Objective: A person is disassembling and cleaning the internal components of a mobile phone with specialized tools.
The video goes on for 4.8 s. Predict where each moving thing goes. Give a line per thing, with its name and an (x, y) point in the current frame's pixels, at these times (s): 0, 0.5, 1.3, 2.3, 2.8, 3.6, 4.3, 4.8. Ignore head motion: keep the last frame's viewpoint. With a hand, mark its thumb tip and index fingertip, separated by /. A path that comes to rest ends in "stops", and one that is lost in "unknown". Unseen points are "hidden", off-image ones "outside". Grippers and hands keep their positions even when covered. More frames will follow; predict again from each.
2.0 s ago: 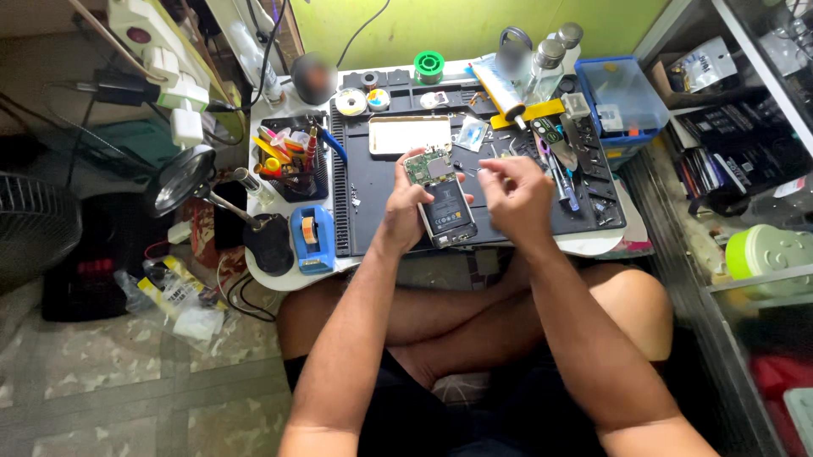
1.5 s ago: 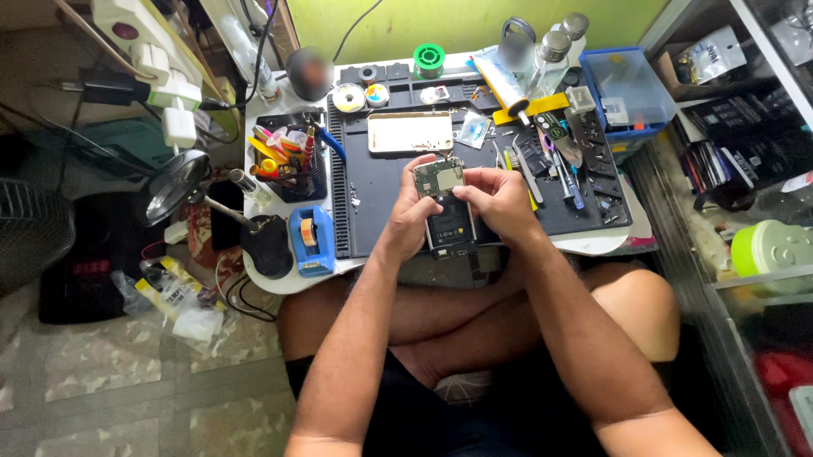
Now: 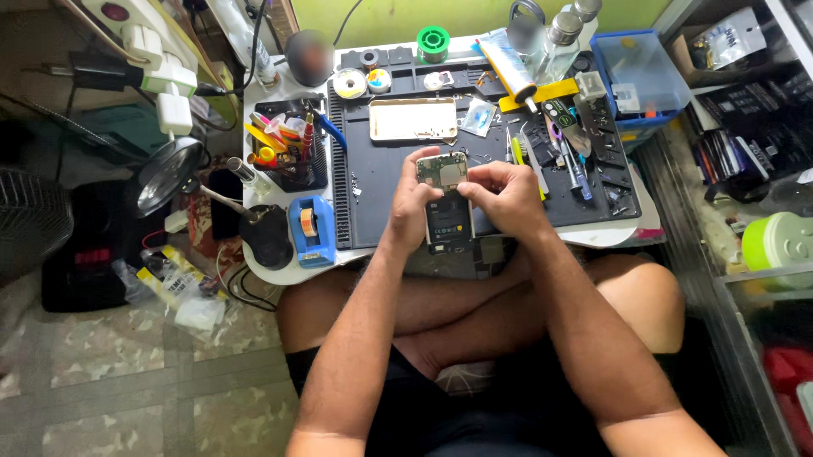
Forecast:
right hand: (461, 187)/(463, 180) (456, 185)/(467, 163) (451, 190)/(463, 178) (455, 187)/(460, 175) (455, 186)/(456, 178) (456, 187)/(457, 180) (452, 192)/(458, 177) (485, 170)/(477, 154)

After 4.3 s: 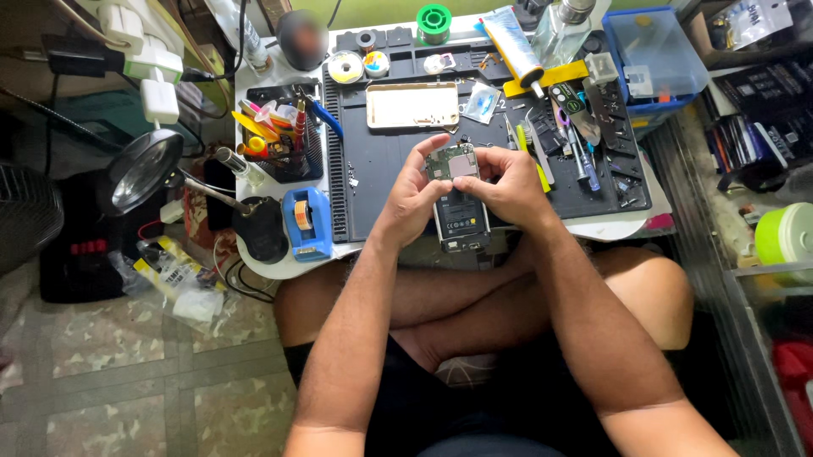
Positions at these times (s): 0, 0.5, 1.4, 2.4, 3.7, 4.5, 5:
opened smartphone: (459, 197) (449, 190) (445, 194) (443, 214) (449, 217) (446, 220) (447, 212)
tiny black phone component: (465, 140) (465, 140) (463, 131) (436, 158) hidden hidden hidden
left hand: (446, 182)/(444, 136) (443, 178)/(435, 132) (423, 182)/(429, 132) (434, 173)/(440, 144) (440, 160)/(460, 159) (437, 162)/(454, 161) (438, 168)/(451, 160)
right hand: (453, 182)/(459, 166) (489, 160)/(480, 142) (469, 138)/(460, 123) (441, 161)/(432, 152) (445, 168)/(441, 157) (440, 172)/(440, 158) (458, 181)/(450, 150)

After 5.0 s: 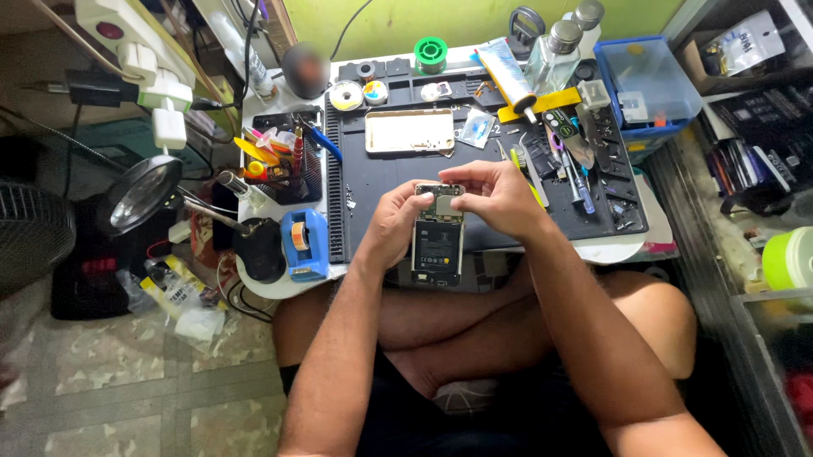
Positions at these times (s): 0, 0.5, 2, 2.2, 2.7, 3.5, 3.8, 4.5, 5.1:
left hand: (430, 192)/(442, 184) (432, 191)/(442, 193) (429, 188)/(437, 189) (427, 187)/(438, 188) (431, 196)/(441, 184) (440, 204)/(443, 179) (442, 204)/(444, 178) (436, 204)/(439, 174) (435, 197)/(437, 182)
right hand: (449, 205)/(442, 175) (444, 213)/(441, 183) (446, 193)/(445, 187) (447, 191)/(443, 188) (449, 196)/(444, 190) (454, 189)/(451, 189) (454, 192)/(448, 190) (455, 194)/(445, 187) (449, 196)/(441, 190)

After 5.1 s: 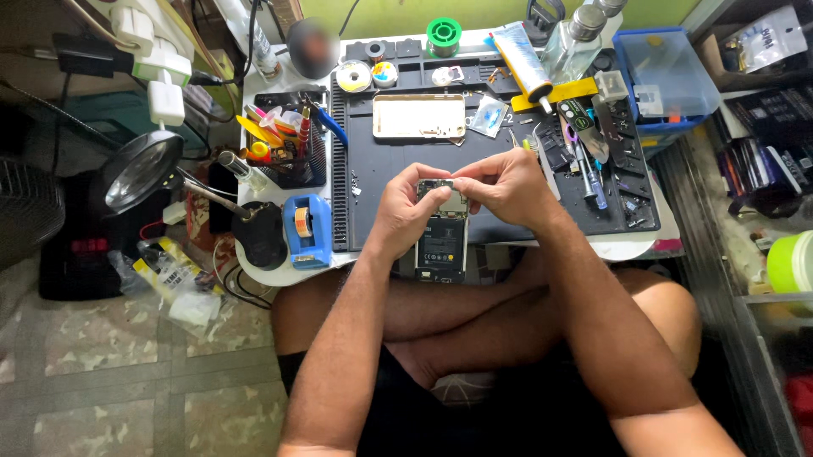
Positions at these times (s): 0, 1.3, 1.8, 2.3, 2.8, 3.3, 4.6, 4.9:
opened smartphone: (442, 231) (444, 213) (444, 209) (447, 208) (446, 207) (440, 204) (435, 209) (412, 199)
left hand: (445, 187)/(447, 171) (419, 175)/(423, 153) (427, 192)/(422, 147) (432, 185)/(421, 144) (429, 186)/(420, 147) (433, 189)/(414, 153) (440, 207)/(428, 147) (406, 189)/(394, 139)
right hand: (459, 186)/(451, 180) (463, 199)/(458, 177) (462, 197)/(459, 172) (463, 196)/(463, 172) (465, 196)/(463, 173) (484, 168)/(484, 159) (471, 159)/(470, 148) (456, 192)/(449, 186)

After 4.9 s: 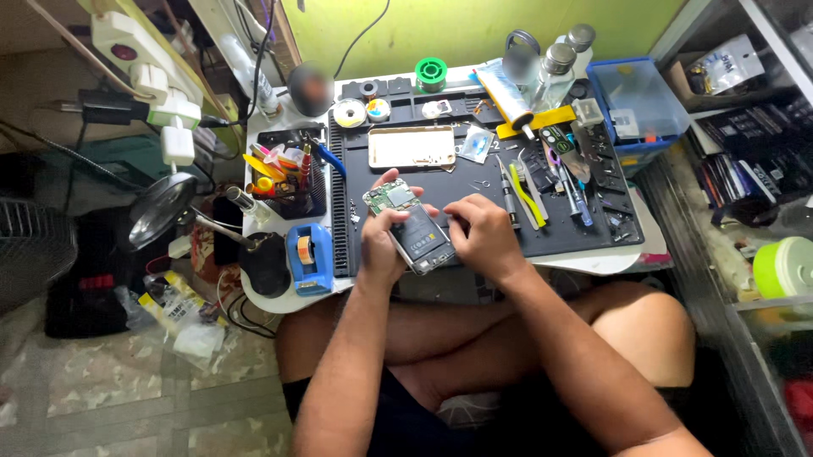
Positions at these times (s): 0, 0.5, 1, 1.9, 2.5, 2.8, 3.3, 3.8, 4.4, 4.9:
opened smartphone: (410, 227) (417, 226) (430, 222) (441, 226) (443, 229) (445, 232) (448, 237) (443, 231) (445, 231) (449, 235)
black motherboard cover plate: (537, 166) (537, 166) (528, 164) (510, 158) (453, 195) (454, 200) (454, 203) (443, 197) stops
left hand: (405, 218)/(391, 173) (407, 210)/(408, 171) (423, 194)/(429, 166) (401, 180)/(439, 165) (409, 182)/(453, 168) (418, 182)/(459, 174) (445, 217)/(457, 173) (436, 216)/(449, 173) (438, 216)/(450, 172) (444, 222)/(457, 173)
right hand: (451, 219)/(444, 214) (536, 175)/(529, 148) (532, 175)/(532, 148) (489, 154)/(493, 140) (458, 215)/(453, 192) (451, 218)/(447, 192) (447, 208)/(444, 194) (482, 180)/(480, 190) (493, 242)/(488, 243) (455, 219)/(457, 183)

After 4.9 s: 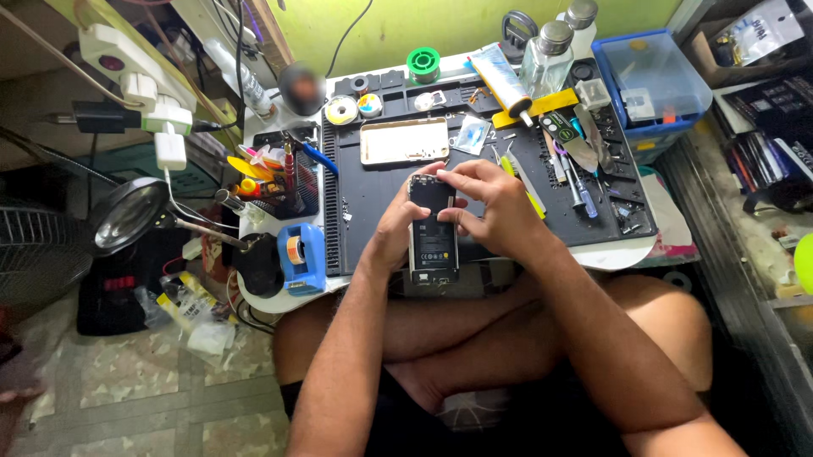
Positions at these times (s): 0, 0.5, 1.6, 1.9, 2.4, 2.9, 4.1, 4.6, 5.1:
black motherboard cover plate: (431, 194) (475, 165) (478, 237) stops
left hand: (426, 217)/(442, 164) (415, 201)/(417, 164) (431, 200)/(414, 174) (441, 203)/(417, 174) (434, 204)/(412, 172) (438, 210)/(415, 177) stops
right hand: (439, 213)/(439, 174) (496, 154)/(495, 135) (457, 204)/(446, 193) (451, 201)/(447, 195) (451, 206)/(452, 199) stops

